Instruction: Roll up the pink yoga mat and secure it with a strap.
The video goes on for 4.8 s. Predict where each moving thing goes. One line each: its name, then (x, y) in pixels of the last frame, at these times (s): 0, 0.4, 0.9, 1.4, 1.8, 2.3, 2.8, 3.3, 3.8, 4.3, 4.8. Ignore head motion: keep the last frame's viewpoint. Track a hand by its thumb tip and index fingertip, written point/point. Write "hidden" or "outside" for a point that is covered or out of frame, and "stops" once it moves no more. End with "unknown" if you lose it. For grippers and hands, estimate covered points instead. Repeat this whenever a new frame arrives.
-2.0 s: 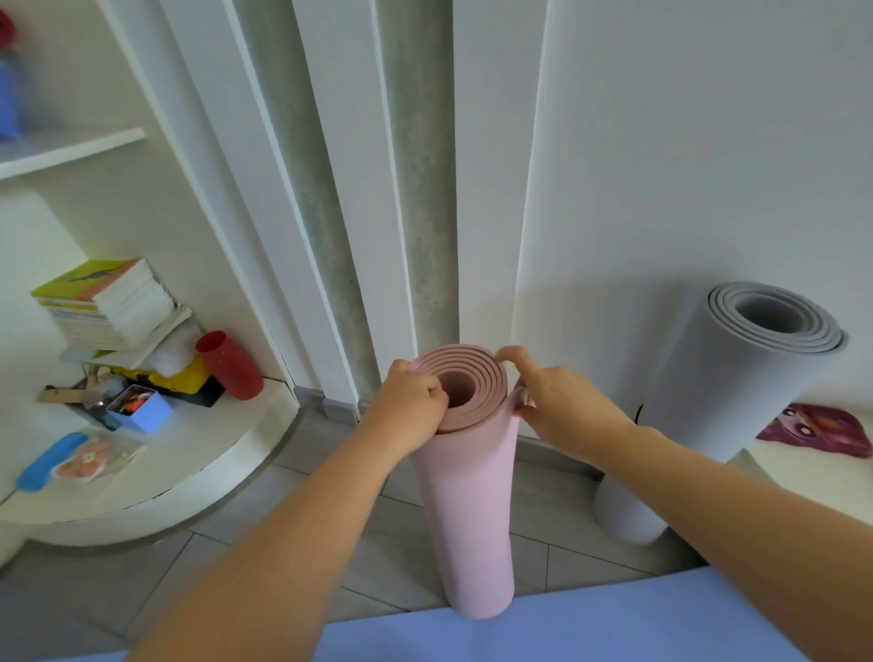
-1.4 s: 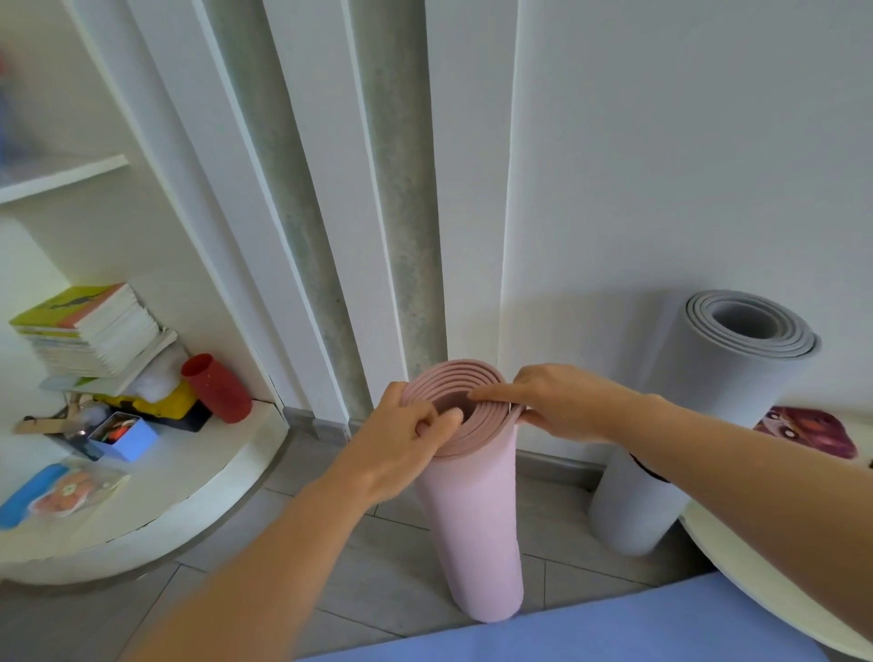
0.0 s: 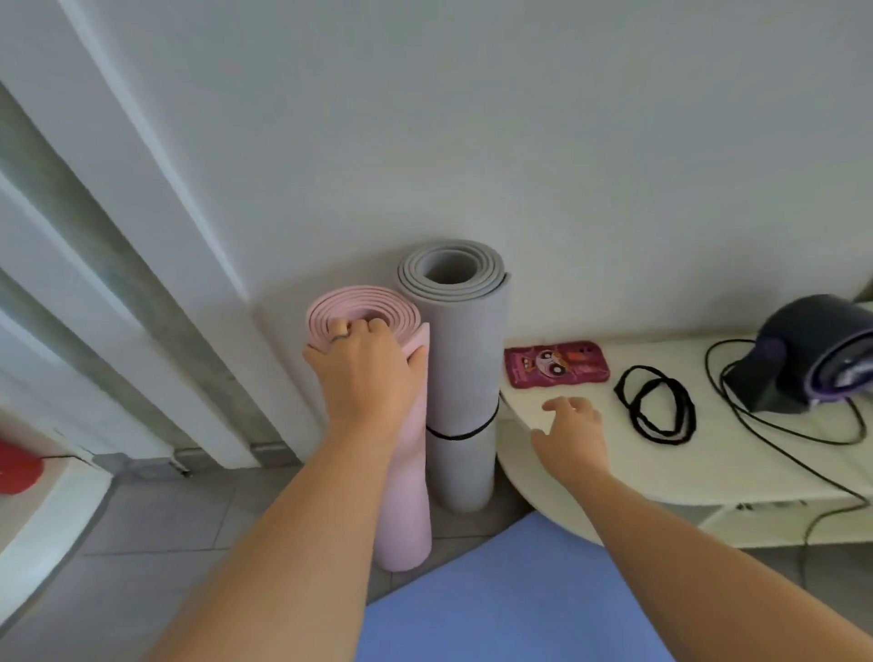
pink yoga mat: (396, 444) (405, 446) (388, 451) (215, 511) (27, 575) (22, 563) (8, 563) (35, 560) (3, 589) outside outside
black elastic strap: (660, 407) (634, 395) (608, 333) (174, 384) outside (12, 476) (12, 464) outside outside outside outside
left hand: (417, 341)/(377, 343) (416, 342)/(375, 342) (406, 365)/(362, 364) (211, 401)/(194, 402) (73, 499)/(63, 487) (45, 512)/(36, 479) outside outside outside outside/(23, 481) outside/(37, 462)
right hand: (541, 425)/(548, 399) (598, 424)/(605, 416) (601, 341)/(600, 321) (239, 398)/(164, 389) (25, 516)/(6, 457) (47, 498)/(14, 455) (42, 486)/(26, 457) (78, 483)/(20, 451) (52, 562)/(10, 537) (13, 628)/outside (46, 611)/outside

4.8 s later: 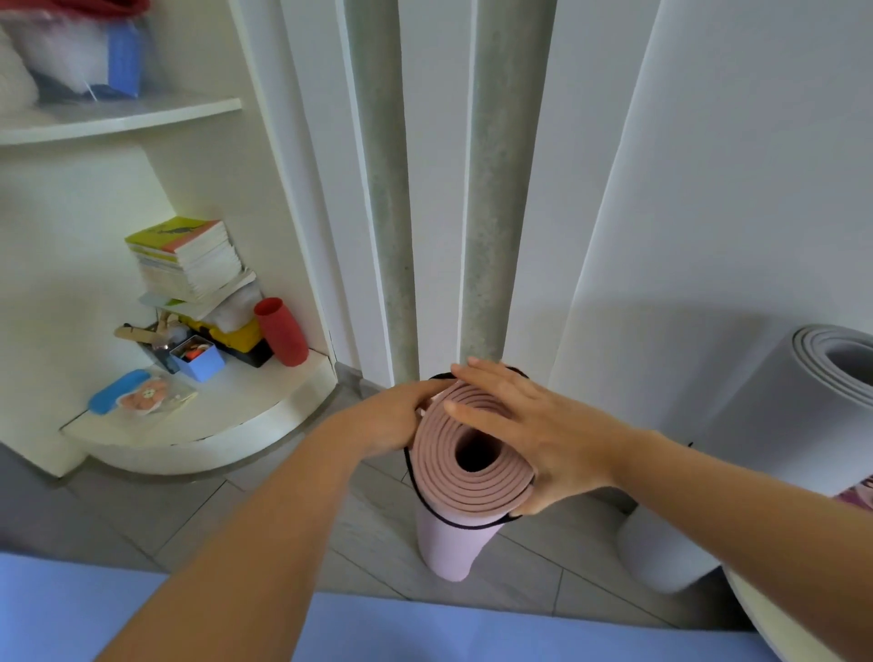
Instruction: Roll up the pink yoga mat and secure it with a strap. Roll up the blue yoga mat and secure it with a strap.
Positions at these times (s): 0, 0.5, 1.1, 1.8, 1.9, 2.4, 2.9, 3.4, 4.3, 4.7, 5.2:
pink yoga mat: (467, 489) (446, 465) (431, 446) (431, 446) (431, 446) (431, 446) (458, 443) (675, 420) (669, 430) (660, 411) (660, 411)
black elastic strap: (457, 491) (442, 464) (440, 448) (437, 504) (436, 502) (436, 504) (632, 477) stops
left hand: (453, 406)/(474, 381) (401, 420)/(418, 400) (410, 438)/(406, 397) (409, 490)/(406, 463) (407, 493)/(408, 463) (378, 446)/(378, 437) (448, 348)/(440, 352) (674, 332)/(638, 323) (716, 335)/(648, 329) (554, 437)/(562, 423) (655, 658)/(661, 648)
right hand: (498, 507)/(441, 389) (484, 447)/(492, 371) (493, 416)/(487, 418) (482, 484)/(475, 495) (482, 483)/(470, 489) (476, 475)/(471, 475) (473, 346)/(476, 348) (701, 337)/(693, 295) (733, 380)/(711, 323) (608, 435)/(590, 424) outside

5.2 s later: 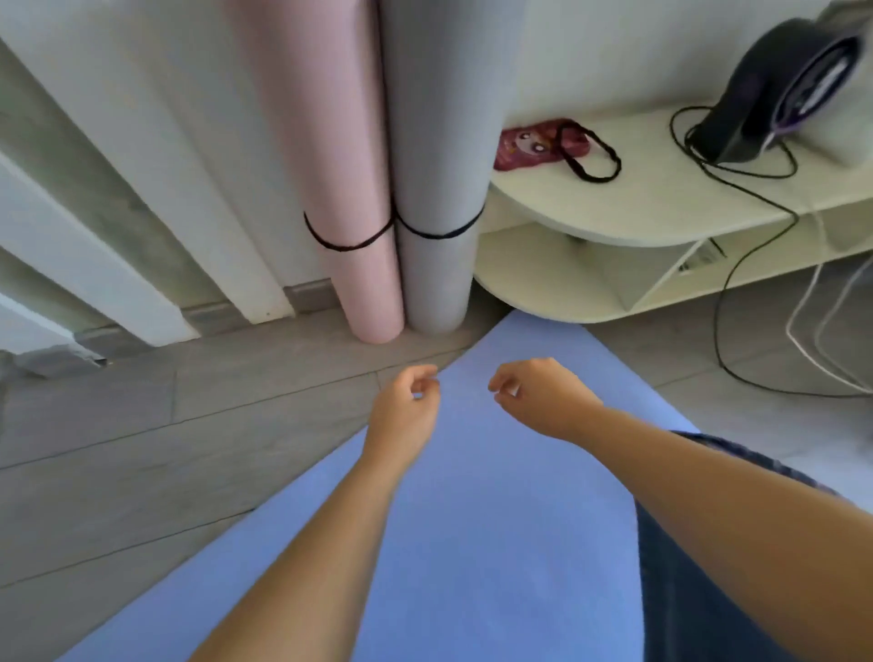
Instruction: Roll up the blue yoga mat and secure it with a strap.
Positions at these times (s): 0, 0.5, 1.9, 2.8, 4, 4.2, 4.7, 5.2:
blue yoga mat: (477, 539) (477, 539) (396, 521) (164, 415) (180, 324) (88, 333) (14, 347) (54, 360)
left hand: (433, 381)/(438, 369) (597, 450)/(588, 436) (558, 566)/(519, 498) unknown
right hand: (501, 389)/(488, 390) (684, 469)/(687, 435) (622, 532)/(572, 474) (327, 306)/(205, 250) (11, 153)/outside outside unknown

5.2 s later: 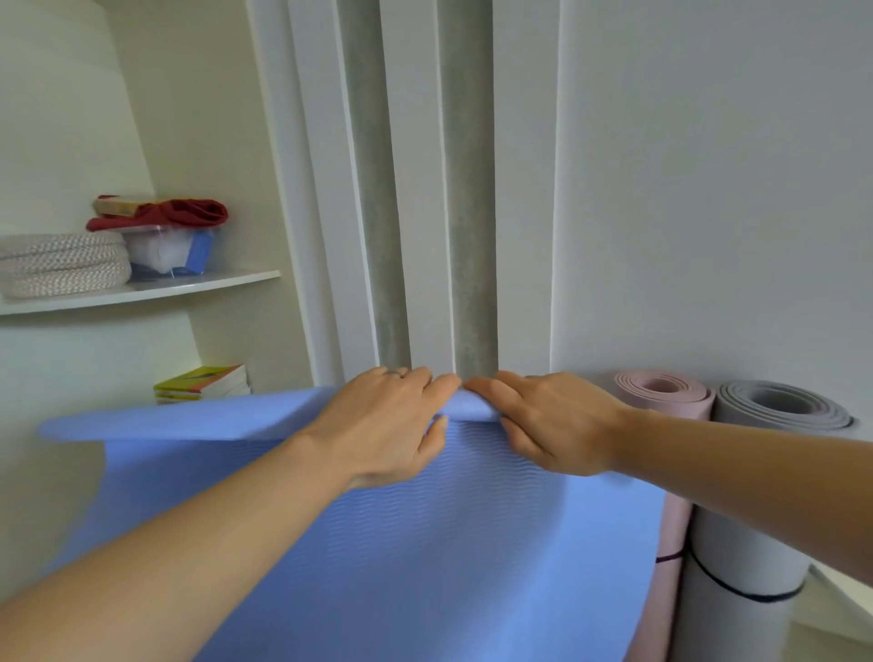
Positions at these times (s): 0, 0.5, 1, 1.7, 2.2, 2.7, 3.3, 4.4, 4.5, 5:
blue yoga mat: (409, 525) (388, 539) (386, 540) (411, 542) (340, 602) (350, 567) (388, 599) (345, 566) (350, 571) (364, 548)
left hand: (439, 413)/(451, 385) (389, 411)/(419, 413) (424, 453)/(419, 410) (396, 441)/(390, 424) (415, 483)/(419, 470) (440, 471)/(445, 446) (411, 468)/(428, 459) (386, 445)/(369, 424) (366, 454)/(376, 434) (338, 447)/(374, 433)
right hand: (505, 419)/(459, 377) (505, 461)/(473, 422) (454, 464)/(459, 432) (501, 471)/(497, 452) (484, 518)/(453, 474) (482, 509)/(471, 490) (479, 494)/(455, 467) (483, 464)/(462, 411) (490, 463)/(464, 420) (495, 462)/(471, 432)

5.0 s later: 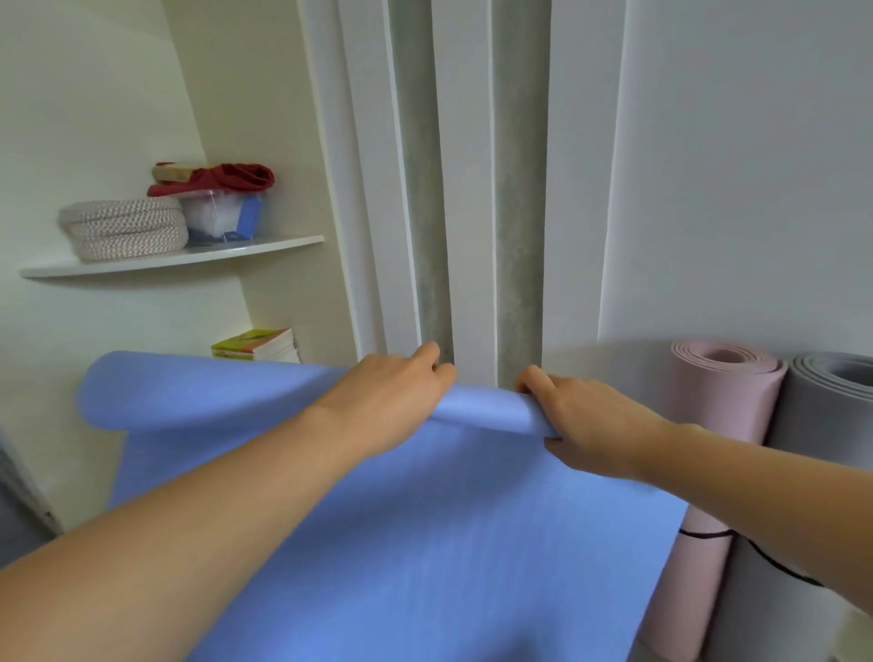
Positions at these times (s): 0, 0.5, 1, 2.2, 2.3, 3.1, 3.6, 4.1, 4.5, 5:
blue yoga mat: (409, 498) (436, 492) (438, 499) (392, 504) (397, 496) (409, 510) (392, 526) (407, 506) (401, 514) (399, 507)
left hand: (384, 402)/(419, 389) (463, 433)/(441, 391) (416, 386)/(463, 376) (485, 425)/(487, 396) (501, 429)/(501, 399) (493, 446)/(506, 426) (491, 466)/(477, 438) (494, 441)/(494, 421) (509, 452)/(486, 437) (491, 460)/(494, 442)
right hand: (542, 424)/(518, 393) (521, 426)/(504, 371) (542, 432)/(515, 393) (490, 459)/(486, 405) (507, 469)/(486, 435) (510, 513)/(487, 444) (515, 495)/(486, 422) (504, 509)/(470, 453) (511, 499)/(480, 422) (495, 541)/(471, 464)

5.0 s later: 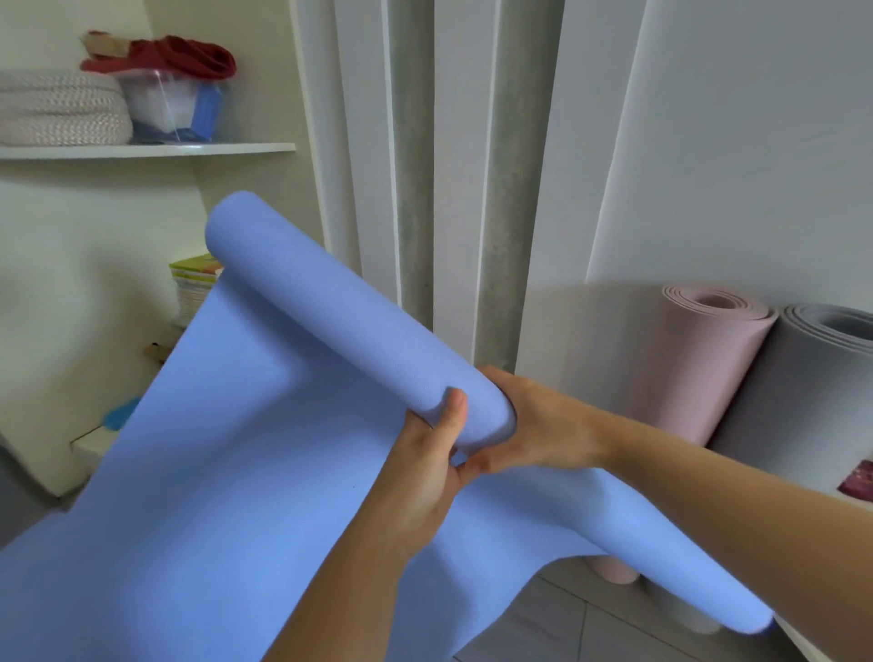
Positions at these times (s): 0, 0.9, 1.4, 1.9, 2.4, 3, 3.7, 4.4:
blue yoga mat: (362, 430) (341, 406) (359, 407) (360, 458) (377, 483) (396, 456) (513, 396) (596, 511)
left hand: (467, 384)/(471, 369) (493, 418)/(490, 377) (526, 448)/(486, 405) (526, 468)/(476, 430) (507, 507)/(481, 450) (533, 457)/(512, 424) (487, 349)/(511, 252) (674, 421)/(639, 374)
right hand: (463, 468)/(444, 389) (478, 436)/(461, 377) (487, 448)/(481, 420) (460, 512)/(466, 464) (480, 539)/(493, 447) (520, 463)/(536, 423) (518, 463)/(554, 424) (566, 530)/(611, 508)

